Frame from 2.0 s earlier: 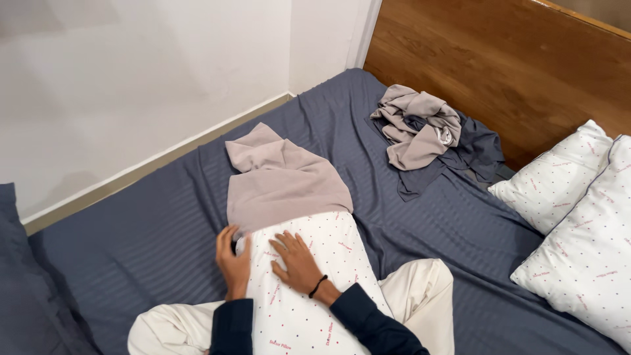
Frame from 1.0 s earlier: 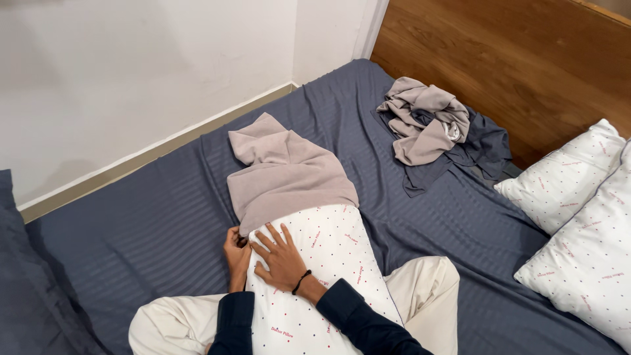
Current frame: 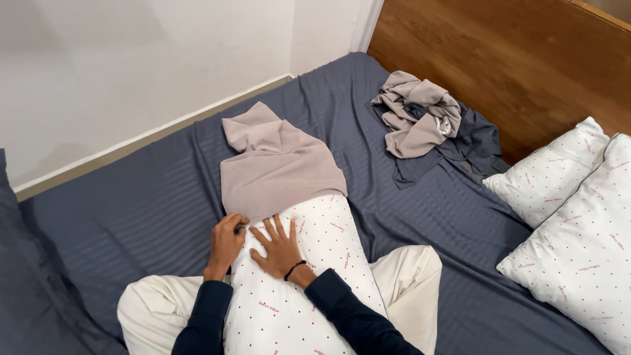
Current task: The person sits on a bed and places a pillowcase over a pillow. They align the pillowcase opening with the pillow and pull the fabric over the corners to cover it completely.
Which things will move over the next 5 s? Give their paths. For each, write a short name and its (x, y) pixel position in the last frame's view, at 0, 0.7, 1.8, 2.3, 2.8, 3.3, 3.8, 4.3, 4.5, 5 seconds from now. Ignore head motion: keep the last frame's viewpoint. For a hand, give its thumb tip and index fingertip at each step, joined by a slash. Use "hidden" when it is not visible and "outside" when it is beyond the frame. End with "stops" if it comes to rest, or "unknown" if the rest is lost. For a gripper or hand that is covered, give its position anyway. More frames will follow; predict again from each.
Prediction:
white dotted pillow: (301, 269) (301, 274) (296, 274) (299, 274) (299, 276) (306, 279) (295, 283) (300, 276) stops
left hand: (241, 227)/(245, 220) (291, 213)/(293, 210) (346, 205)/(344, 206) (347, 199)/(349, 198) (313, 214)/(312, 202) (272, 225)/(268, 208) (270, 227)/(266, 218) (241, 228)/(238, 219) (245, 228)/(241, 216) (249, 235)/(244, 228)
right hand: (251, 253)/(252, 227) (284, 242)/(286, 224) (343, 222)/(343, 208) (342, 229)/(347, 204) (348, 216)/(344, 210) (343, 217)/(351, 209) (316, 224)/(310, 211) (336, 208)/(336, 203) (343, 205)/(345, 199) (347, 210)/(343, 197)

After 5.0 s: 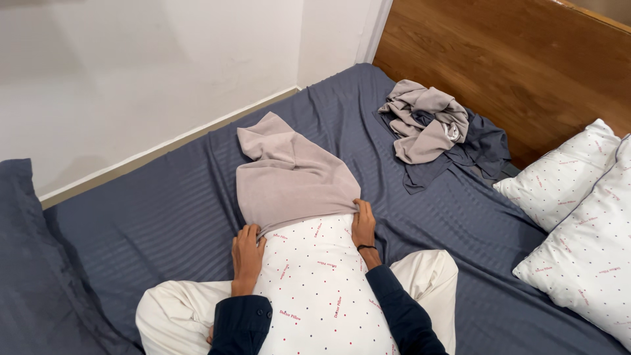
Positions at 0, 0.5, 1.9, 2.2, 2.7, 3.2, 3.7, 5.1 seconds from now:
left hand: (263, 238)/(259, 231) (262, 240)/(258, 233) (280, 235)/(262, 228) (279, 233)/(268, 222) (272, 234)/(264, 235) (258, 231)/(254, 234) (267, 232)/(256, 222) (258, 241)/(249, 247)
right hand: (359, 212)/(355, 200) (357, 224)/(353, 203) (350, 214)/(350, 211) (355, 215)/(352, 210) (359, 220)/(357, 212) (360, 210)/(361, 212) (356, 230)/(359, 216) (364, 236)/(366, 218)

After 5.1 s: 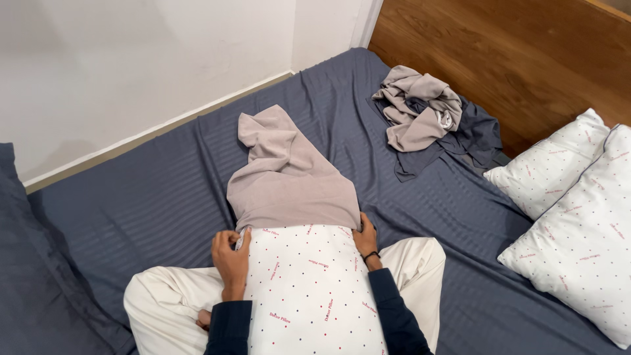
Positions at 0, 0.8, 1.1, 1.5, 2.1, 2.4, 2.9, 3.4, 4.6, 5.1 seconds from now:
left hand: (248, 232)/(239, 238) (245, 234)/(242, 221) (247, 228)/(240, 225) (250, 229)/(245, 211) (250, 225)/(242, 223) (246, 230)/(235, 224) (246, 232)/(244, 227) (252, 234)/(250, 225) (268, 250)/(267, 235) (266, 224)/(243, 208)
right hand: (355, 227)/(357, 210) (246, 273)/(244, 247) (251, 264)/(251, 240) (251, 266)/(251, 255) (253, 265)/(255, 240) (251, 265)/(255, 236) (253, 276)/(252, 247) (252, 280)/(252, 256) (296, 262)/(293, 239) (350, 213)/(354, 204)

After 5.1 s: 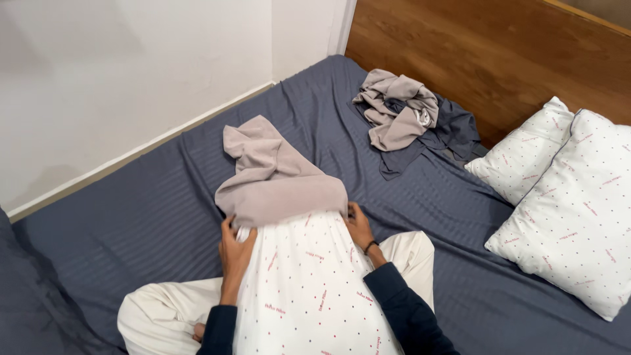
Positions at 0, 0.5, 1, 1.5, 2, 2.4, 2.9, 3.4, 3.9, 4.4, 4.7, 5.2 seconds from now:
left hand: (256, 228)/(233, 214) (238, 214)/(225, 215) (239, 226)/(240, 219) (238, 231)/(235, 228) (228, 228)/(227, 223) (248, 228)/(244, 221) (233, 231)/(227, 232) (237, 246)/(237, 243) (246, 213)/(244, 206) (244, 222)/(240, 216) (239, 228)/(238, 231) (244, 226)/(243, 218)
right hand: (340, 212)/(344, 202) (331, 201)/(334, 185) (337, 208)/(337, 191) (337, 216)/(339, 198) (336, 211)/(337, 200) (333, 211)/(334, 199) (340, 209)/(343, 199) (342, 221)/(334, 213) (325, 202)/(325, 197) (330, 202)/(329, 201) (336, 206)/(334, 209) (323, 209)/(325, 203)

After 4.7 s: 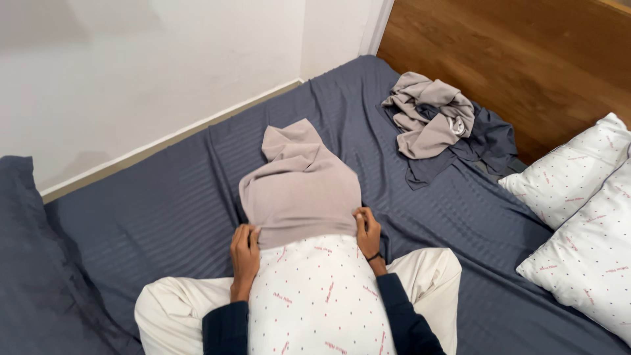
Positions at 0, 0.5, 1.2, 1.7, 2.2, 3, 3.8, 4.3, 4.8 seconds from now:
white dotted pillow: (312, 270) (312, 270) (313, 269) (313, 268) (313, 267) (311, 264) (310, 262) (315, 260) (317, 258)
left hand: (257, 230)/(256, 233) (263, 229)/(263, 221) (260, 226)/(258, 222) (259, 229)/(257, 216) (256, 228)/(253, 220) (258, 204)/(256, 199) (252, 176)/(243, 168) (260, 205)/(252, 191) (262, 203)/(254, 189)
right hand: (358, 215)/(355, 217) (344, 217)/(347, 211) (355, 211)/(358, 216) (352, 215)/(354, 211) (356, 212)/(357, 214) (354, 211)/(354, 203) (359, 211)/(357, 203) (351, 167)/(356, 172) (362, 163)/(370, 157)

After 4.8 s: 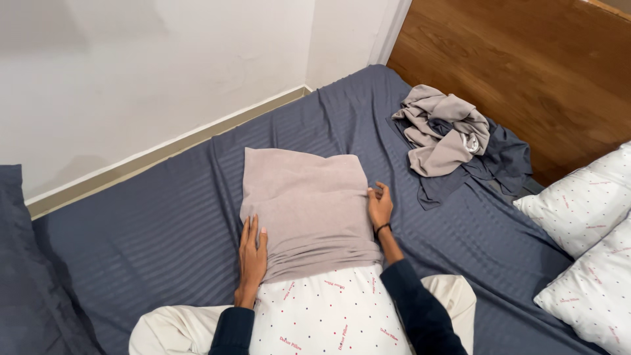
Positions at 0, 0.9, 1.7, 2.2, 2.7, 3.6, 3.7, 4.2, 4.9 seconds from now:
dusty pink pillowcase: (309, 212) (307, 221) (306, 225) (306, 229) (307, 232) stops
white dotted pillow: (320, 289) (320, 305) stops
left hand: (264, 230)/(255, 214) (273, 254)/(266, 244) (260, 255)/(248, 250) (263, 257)/(258, 253) (260, 253)/(256, 265) (267, 260)/(265, 251) (270, 251)/(267, 242) (286, 252)/(268, 235) (266, 256)/(254, 251)
right hand: (369, 187)/(377, 181) (365, 246)/(367, 241) (373, 248)/(372, 239) (368, 247)/(368, 243) (370, 245)/(374, 252) (364, 244)/(358, 233) (358, 241)/(356, 227) (366, 242)/(364, 236) (367, 245)/(367, 241)

